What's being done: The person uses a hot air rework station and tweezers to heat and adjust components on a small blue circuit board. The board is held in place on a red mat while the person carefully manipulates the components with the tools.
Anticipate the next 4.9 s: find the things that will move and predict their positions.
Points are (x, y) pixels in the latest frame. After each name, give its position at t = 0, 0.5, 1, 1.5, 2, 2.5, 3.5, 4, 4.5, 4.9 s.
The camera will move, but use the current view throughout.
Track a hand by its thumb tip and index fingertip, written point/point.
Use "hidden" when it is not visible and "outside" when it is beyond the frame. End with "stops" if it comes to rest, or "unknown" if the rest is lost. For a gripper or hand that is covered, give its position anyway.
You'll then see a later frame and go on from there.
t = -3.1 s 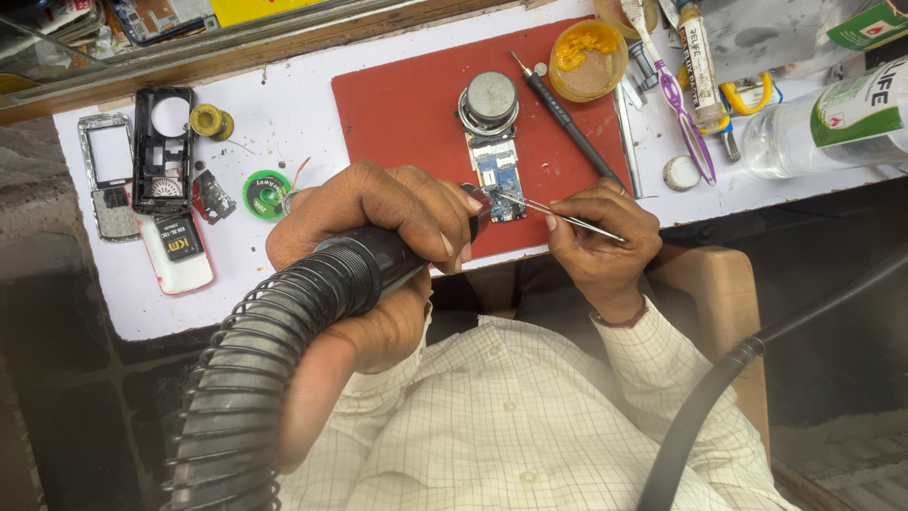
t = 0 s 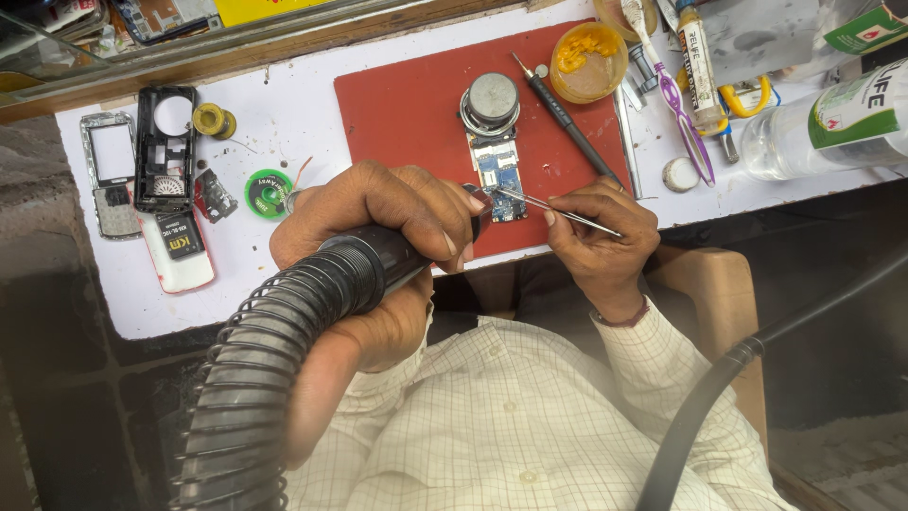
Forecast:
metal tweezers: (559, 213) (560, 213) (575, 222) (567, 229) (566, 227) (566, 227) (565, 226) (565, 226) (572, 225) (574, 226)
right hand: (548, 209)/(554, 202) (550, 210)/(556, 200) (564, 215)/(572, 210) (557, 222)/(559, 214) (558, 221)/(559, 214) (556, 220)/(559, 212) (555, 218)/(558, 212) (556, 219)/(560, 213) (560, 218)/(567, 212) (562, 218)/(570, 212)

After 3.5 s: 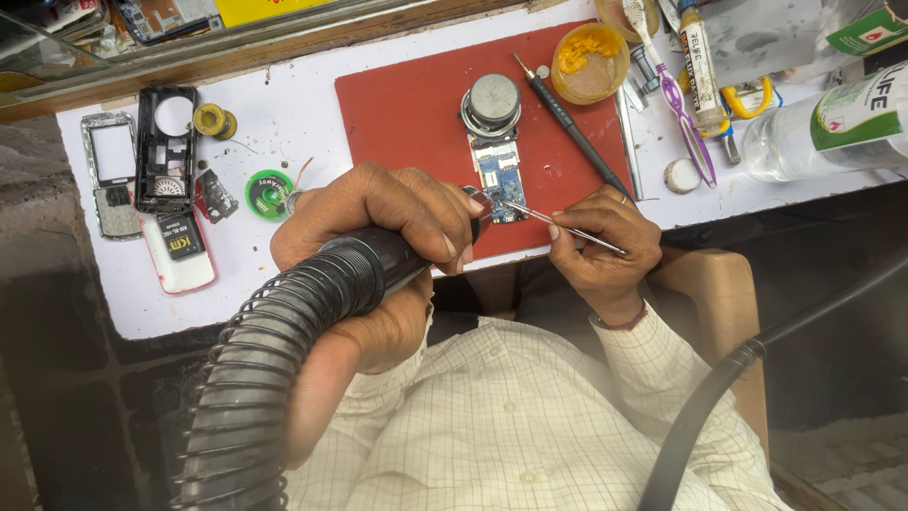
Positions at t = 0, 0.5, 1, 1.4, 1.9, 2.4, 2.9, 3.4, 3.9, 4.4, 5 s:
black hot air gun with ribbed hose: (384, 257) (384, 257) (378, 258) (375, 258) (371, 260) (355, 282) (322, 251) (318, 230) (322, 232) (324, 237) (322, 244)
left hand: (401, 236)/(430, 239) (365, 266)/(432, 237) (323, 299)/(428, 230) (304, 347)/(425, 225) (298, 364)/(416, 235) (433, 237)/(399, 258) (359, 219)/(373, 254) (315, 204)/(371, 244) (329, 200)/(375, 242) (347, 204)/(379, 246) (364, 211)/(373, 249)

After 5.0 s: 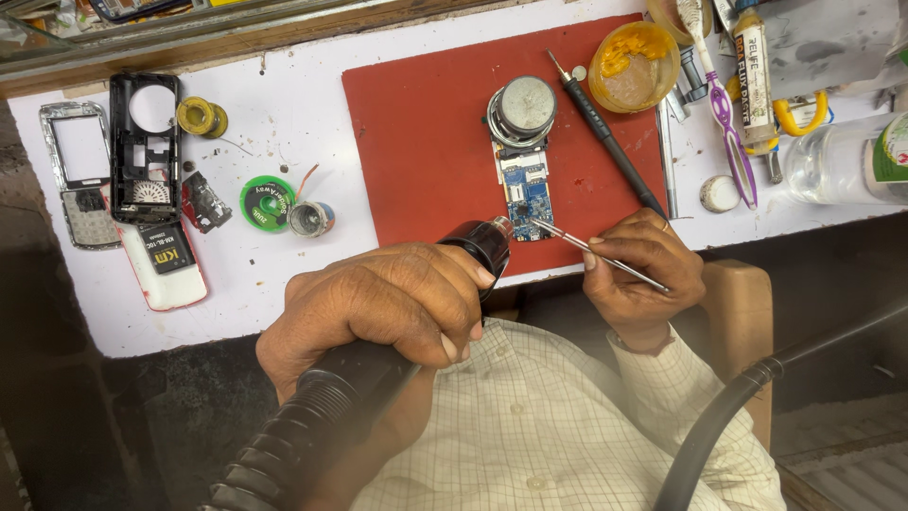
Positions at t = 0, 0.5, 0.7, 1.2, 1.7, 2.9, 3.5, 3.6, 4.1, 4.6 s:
black hot air gun with ribbed hose: (376, 355) (382, 370) (384, 372) (385, 372) (383, 373) (423, 361) (425, 366) stops
metal tweezers: (602, 255) (590, 238) (590, 236) (588, 238) (590, 238) (586, 237) (585, 238) (585, 238) (596, 248) (593, 250)
left hand: (434, 324)/(431, 347) (432, 358)/(444, 356) (396, 375)/(444, 361) (361, 408)/(443, 361) (345, 418)/(442, 364) (529, 342)/(486, 349) (519, 348)/(488, 349) (515, 353)/(489, 348) (481, 372)/(479, 353) (477, 370)/(478, 355)
right hand: (588, 242)/(599, 238) (579, 230)/(591, 223) (579, 230)/(590, 222) (577, 231)/(589, 222) (579, 231)/(590, 223) (574, 230)/(585, 223) (573, 231)/(583, 224) (573, 232)/(583, 223) (583, 237)/(593, 229) (580, 240)/(588, 234)

